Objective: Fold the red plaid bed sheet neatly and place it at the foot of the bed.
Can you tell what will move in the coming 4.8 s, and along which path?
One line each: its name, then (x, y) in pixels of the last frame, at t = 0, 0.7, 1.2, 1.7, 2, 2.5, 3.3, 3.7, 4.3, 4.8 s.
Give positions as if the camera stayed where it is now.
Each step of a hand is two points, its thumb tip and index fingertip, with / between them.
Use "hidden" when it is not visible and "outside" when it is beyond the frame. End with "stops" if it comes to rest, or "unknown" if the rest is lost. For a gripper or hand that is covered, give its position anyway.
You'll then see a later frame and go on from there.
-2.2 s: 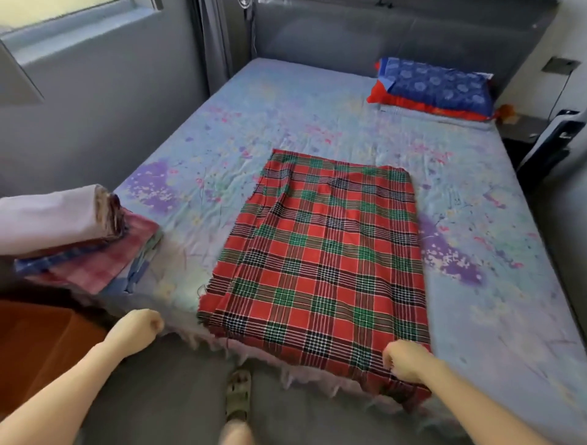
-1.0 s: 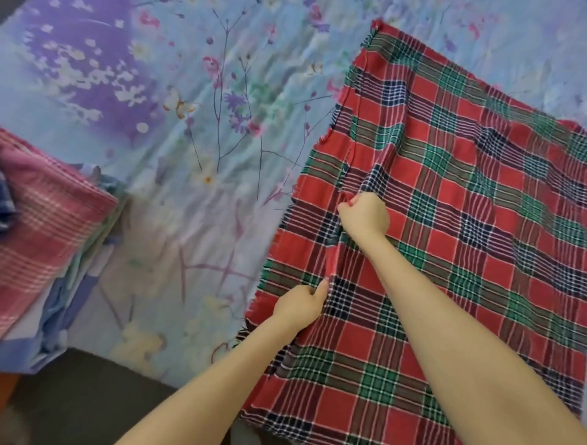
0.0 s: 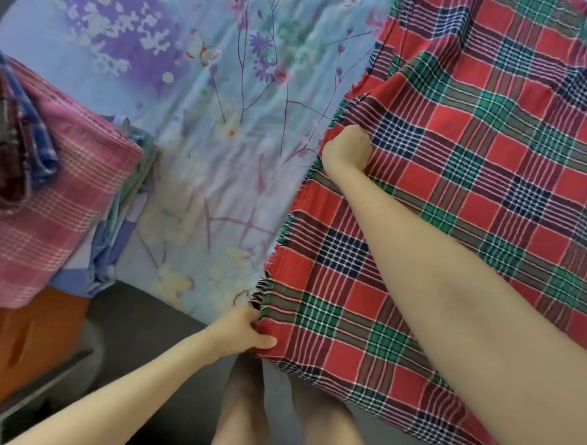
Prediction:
red and green plaid bed sheet: (454, 211) (478, 202) (502, 161) (522, 116) (509, 108) (499, 93) (529, 130) (537, 127) (539, 132) (505, 160)
left hand: (279, 342)/(281, 331) (273, 206)/(268, 215) (378, 58)/(379, 69) (402, 19)/(403, 19) outside outside (586, 54)/outside (585, 53)/outside outside outside
right hand: (351, 142)/(348, 138) (386, 128)/(376, 136) (474, 73)/(487, 59) (465, 84)/(488, 63) outside outside outside outside outside outside

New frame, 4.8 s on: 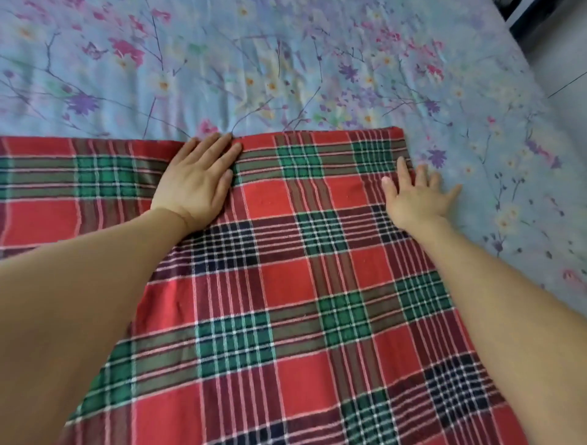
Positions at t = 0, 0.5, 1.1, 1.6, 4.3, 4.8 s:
red and green plaid bed sheet: (266, 294) (225, 429) outside outside hidden outside
left hand: (231, 170)/(234, 144) outside unknown
right hand: (391, 177)/(407, 160) outside outside outside unknown

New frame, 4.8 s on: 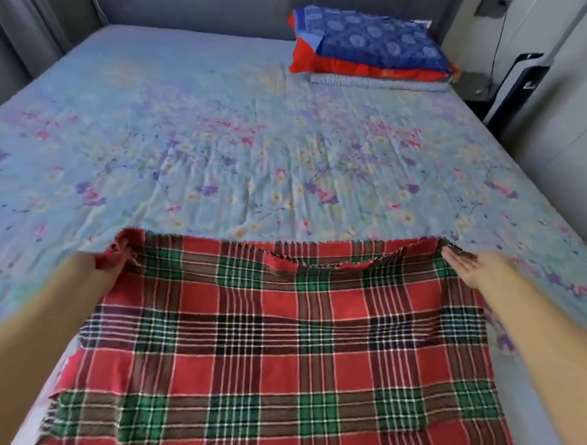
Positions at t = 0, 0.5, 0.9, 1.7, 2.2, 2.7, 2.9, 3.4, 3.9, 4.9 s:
red and green plaid bed sheet: (275, 344) (274, 370) (263, 384) (244, 348) (208, 372) (205, 365) (199, 403) outside (227, 417) outside
left hand: (119, 262)/(117, 245) (295, 376)/(303, 350) (259, 326)/(248, 300) outside outside outside outside outside (68, 356)/(77, 377) outside
right hand: (477, 260)/(457, 257) (320, 351)/(311, 327) (478, 412)/(496, 412) outside/(105, 395) outside outside outside outside (267, 366)/(281, 364) outside

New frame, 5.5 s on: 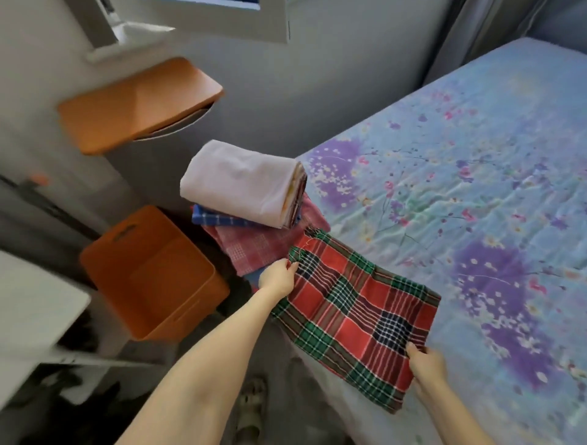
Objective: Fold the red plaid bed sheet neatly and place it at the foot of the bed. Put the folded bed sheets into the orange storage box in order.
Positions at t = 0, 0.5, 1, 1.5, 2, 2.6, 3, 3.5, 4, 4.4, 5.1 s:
red and green plaid bed sheet: (355, 317) (362, 327) (366, 312) (366, 312) (366, 312) (366, 312) (366, 312) (366, 312) (325, 324) (319, 323) (433, 256)
orange storage box: (154, 275) (154, 275) (152, 269) (166, 337) outside (474, 285) (395, 130) (341, 136) stops
left hand: (296, 259)/(288, 265) (200, 284)/(204, 286) (120, 317)/(116, 322) (99, 359)/(110, 323) outside/(62, 410) (382, 195)/(404, 177) (354, 67)/(350, 78) (314, 90)/(315, 100) (366, 131)/(373, 128) (408, 270)/(426, 278) (458, 202)/(479, 199)
right hand: (404, 347)/(402, 350) (260, 305)/(268, 300) (188, 293)/(199, 293) (184, 364)/(197, 356) outside outside (426, 179)/(413, 177) (360, 163)/(354, 161) (388, 326)/(411, 337) (372, 355)/(374, 354) (506, 258)/(513, 249)

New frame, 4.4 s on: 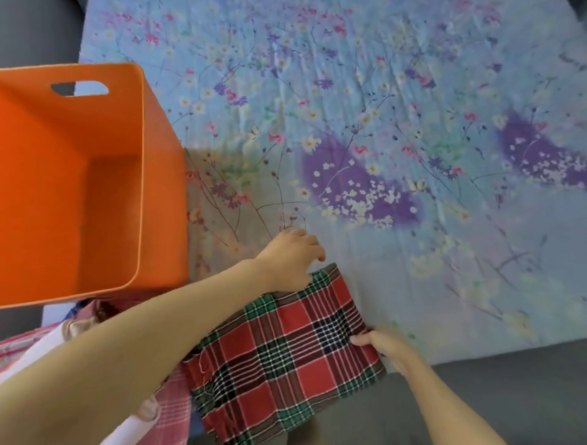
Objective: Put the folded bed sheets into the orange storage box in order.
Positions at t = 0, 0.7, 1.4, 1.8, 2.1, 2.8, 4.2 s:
red and green plaid bed sheet: (284, 353) (317, 248) outside (126, 202) (121, 201) (127, 223) (125, 179)
pale pink folded sheet: (55, 353) (55, 353) (55, 353) (55, 353) (55, 353) (55, 353) outside
left hand: (309, 270)/(324, 254) (310, 221)/(321, 195) unknown
right hand: (350, 345)/(348, 337) (401, 241)/(396, 225) unknown

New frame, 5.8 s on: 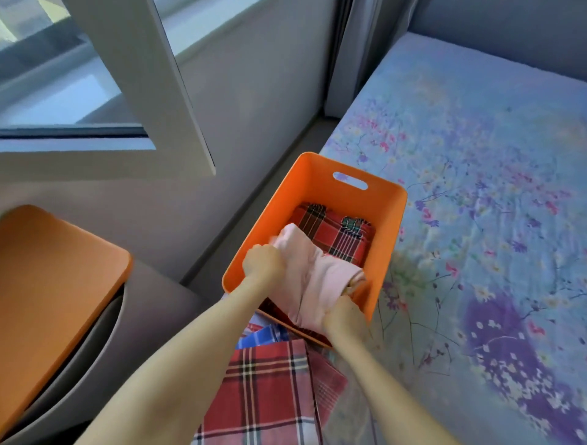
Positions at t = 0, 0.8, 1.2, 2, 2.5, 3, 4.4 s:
pale pink folded sheet: (310, 278) (303, 290) (304, 299) stops
red, pink and white plaid folded sheet: (261, 395) (261, 395) (261, 395) (238, 395) (305, 255) (336, 215) (323, 243)
blue checked folded sheet: (264, 337) (264, 337) (264, 337) (264, 337) (264, 337) (264, 337) (237, 392)
left hand: (274, 256)/(271, 261) (276, 290)/(292, 269) (258, 291)/(264, 276) (177, 402)/(181, 411) (245, 248)/(230, 243) (295, 207)/(288, 196) (168, 430)/outside
right hand: (337, 309)/(345, 299) (315, 310)/(303, 288) (313, 335)/(311, 341) (287, 396)/(292, 397) (359, 287)/(361, 283) (362, 251)/(372, 245) (279, 385)/(289, 381)

